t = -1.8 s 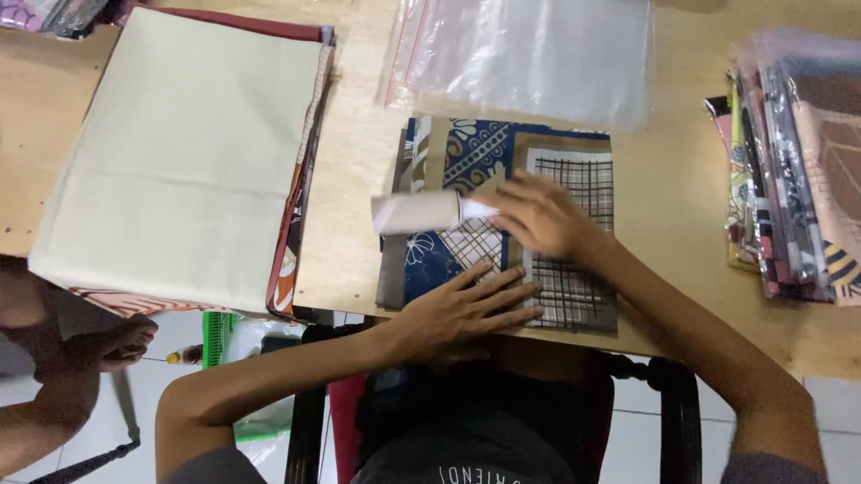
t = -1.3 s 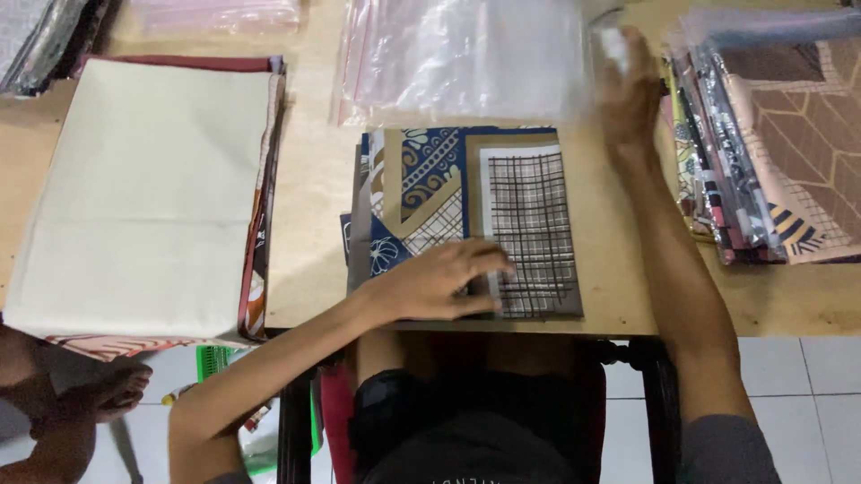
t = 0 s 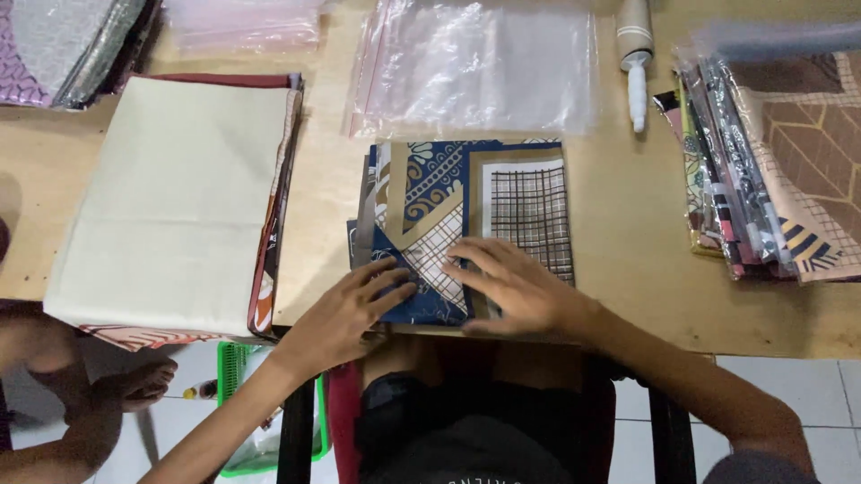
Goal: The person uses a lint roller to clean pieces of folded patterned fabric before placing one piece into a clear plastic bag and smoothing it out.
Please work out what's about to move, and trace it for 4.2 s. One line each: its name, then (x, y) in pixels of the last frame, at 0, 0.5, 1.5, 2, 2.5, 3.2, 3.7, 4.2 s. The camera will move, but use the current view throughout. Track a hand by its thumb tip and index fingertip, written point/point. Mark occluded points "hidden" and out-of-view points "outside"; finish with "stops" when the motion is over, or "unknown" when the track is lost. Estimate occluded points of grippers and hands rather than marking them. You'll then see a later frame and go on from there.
folded navy and brown patterned fabric: (464, 234) (464, 226) (465, 288) (520, 414) (486, 237) stops
left hand: (392, 328)/(417, 289) (388, 281)/(402, 277) (350, 281)/(363, 267) (334, 338)/(349, 324) (416, 174)/(406, 166) (379, 321)/(410, 316) (397, 326)/(414, 326) (413, 351)/(414, 348)
right hand: (461, 327)/(444, 272) (522, 296)/(519, 284) (626, 254)/(612, 233) (702, 276)/(716, 230) (545, 166)/(537, 154) (590, 344)/(550, 329) (565, 356)/(545, 350) (570, 349)/(530, 347)

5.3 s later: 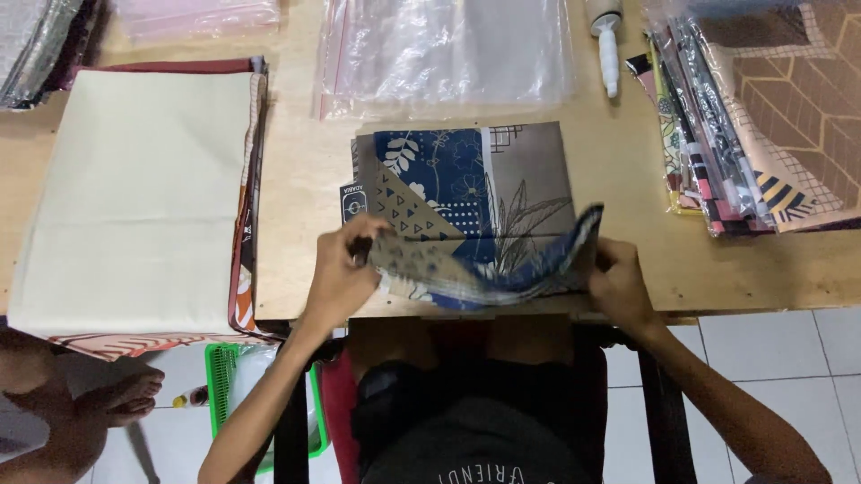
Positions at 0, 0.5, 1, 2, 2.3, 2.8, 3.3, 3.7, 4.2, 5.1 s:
clear plastic zip bag: hidden hidden hidden hidden hidden hidden (450, 36) (443, 33) (447, 16) outside
left hand: (396, 247)/(396, 238) (384, 236)/(382, 245) (458, 269)/(456, 216) (469, 284)/(449, 218) (465, 272)/(445, 210) (437, 187)/(425, 146) (408, 68)/(378, 31) (384, 47)/(344, 17) (369, 48)/(366, 41) (389, 16)/outside
right hand: (571, 244)/(570, 272) (576, 229)/(586, 201) (438, 298)/(440, 260) (473, 245)/(478, 199) (471, 227)/(478, 178) (487, 174)/(486, 132) (423, 79)/(427, 48) (404, 53)/(418, 21) (414, 43)/(411, 23) (417, 1)/(417, 7)

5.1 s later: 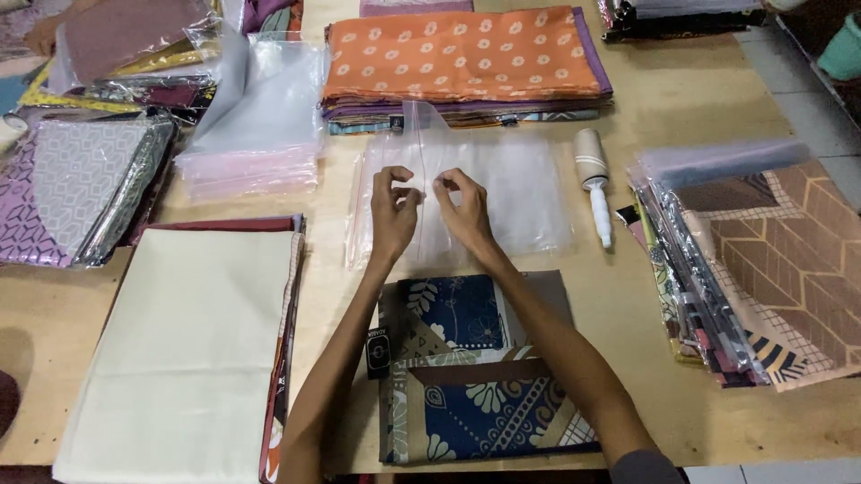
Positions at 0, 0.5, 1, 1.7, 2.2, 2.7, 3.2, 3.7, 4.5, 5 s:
folded navy and brown patterned fabric: (482, 368) (482, 368) (482, 368) (488, 362) (484, 360) (489, 377) (485, 343) (477, 331) (488, 359) (705, 375)
clear plastic zip bag: (478, 191) (434, 245) (411, 384) (430, 444) (430, 444) (430, 444) (430, 444) (430, 444) (397, 337) (429, 401)
left hand: (412, 193)/(409, 175) (372, 229)/(383, 194) (387, 397)/(394, 368) (452, 474)/(474, 427) (445, 429)/(455, 419) (459, 472)/(457, 468) (428, 363)/(430, 343) (420, 329)/(422, 313) (368, 275)/(363, 268) (442, 419)/(443, 397)
right hand: (435, 181)/(435, 183) (428, 218)/(413, 225) (451, 364)/(433, 358) (517, 465)/(497, 428) (529, 426)/(507, 407) (550, 443)/(529, 432) (544, 346)/(532, 340) (507, 324)/(514, 317) (504, 387)/(532, 376) (717, 412)/(751, 422)

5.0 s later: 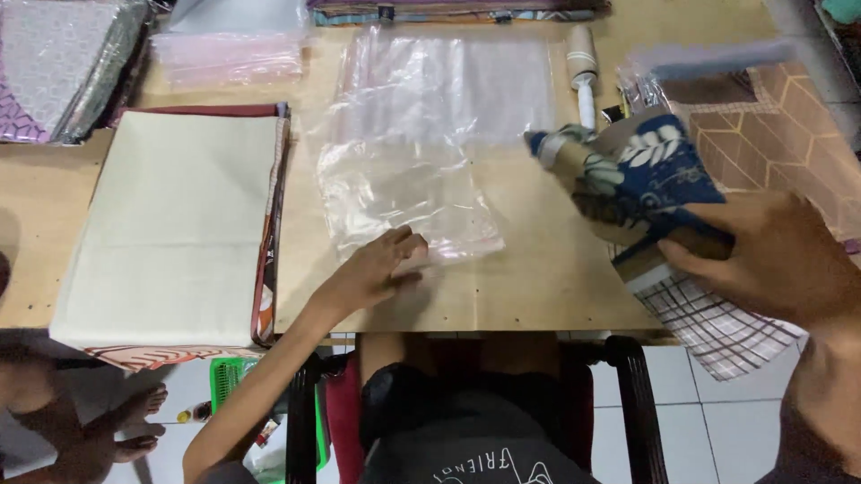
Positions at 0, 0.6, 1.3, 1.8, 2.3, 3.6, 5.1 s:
folded navy and brown patterned fabric: (662, 235) (530, 240) (521, 261) (543, 292) (526, 285) (559, 292) (498, 296)
clear plastic zip bag: (404, 192) (396, 199) (383, 188) (394, 193) (409, 198) (401, 197) (406, 210)
left hand: (421, 279)/(423, 261) (406, 277)/(425, 241) (416, 230)/(415, 213) (383, 228)/(449, 220) (488, 311)/(470, 253) (443, 283)/(438, 272) (445, 237)/(455, 233)
right hand: (665, 248)/(693, 254) (567, 297)/(579, 280) (552, 320)/(535, 294) (608, 291)/(595, 251) (519, 268)/(519, 261) (567, 283)/(552, 275) (477, 266)/(465, 272)

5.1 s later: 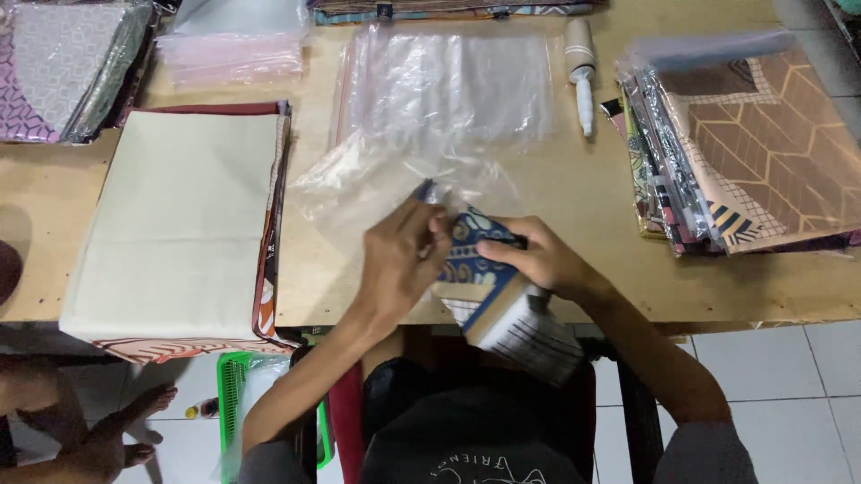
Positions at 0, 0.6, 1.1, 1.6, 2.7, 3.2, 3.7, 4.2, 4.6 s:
folded navy and brown patterned fabric: (491, 282) (431, 224) (402, 211) (419, 177) (428, 214) (428, 216) (441, 210) (443, 206) (441, 202)
clear plastic zip bag: (401, 199) (390, 188) (395, 188) (429, 188) (444, 221) (446, 221) (457, 215) stops
left hand: (440, 226)/(449, 222) (455, 248)/(458, 232) (452, 239)/(454, 227) (488, 255)/(487, 244) (413, 300)/(433, 261) (411, 311)/(443, 264) (431, 304)/(457, 273) (428, 307)/(460, 264) (426, 310)/(460, 270)
right hand: (470, 254)/(460, 261) (428, 222)/(436, 221) (386, 185)/(395, 187) (396, 162)/(404, 137) (416, 181)/(407, 167) (457, 177)/(453, 159) (491, 194)/(478, 164) (448, 208)/(436, 171) (469, 215)/(432, 192)

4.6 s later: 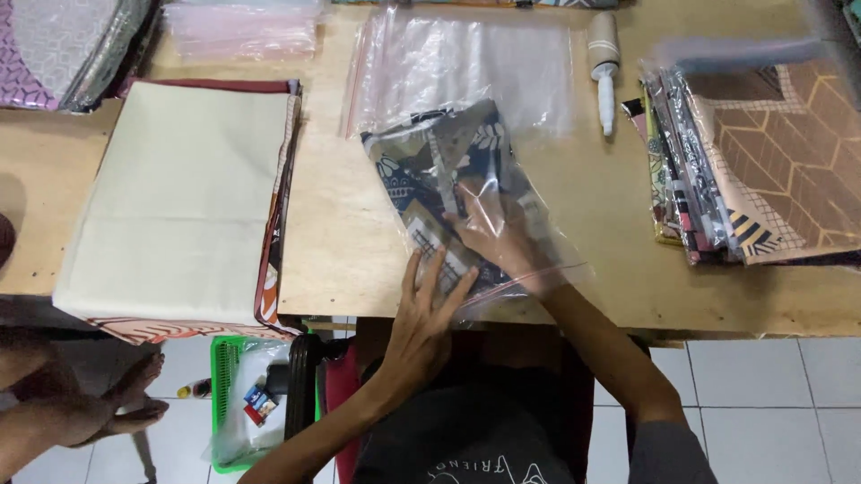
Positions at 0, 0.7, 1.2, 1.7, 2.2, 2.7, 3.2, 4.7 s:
folded navy and brown patterned fabric: (457, 196) (462, 190) (461, 187) (463, 186) (468, 188) (471, 189) (471, 189) (478, 192)
left hand: (437, 307)/(476, 268) (420, 329)/(478, 278) (443, 304)/(469, 273) (446, 313)/(478, 273) (462, 319)/(493, 281) (464, 318)/(498, 285) (471, 266)/(460, 208) (392, 114)/(392, 91)
right hand: (484, 212)/(446, 186) (452, 217)/(452, 161) (412, 213)/(401, 195) (423, 188)/(401, 178) (460, 203)/(457, 165) (449, 217)/(455, 169) (451, 225)/(470, 165) (520, 189)/(511, 162)

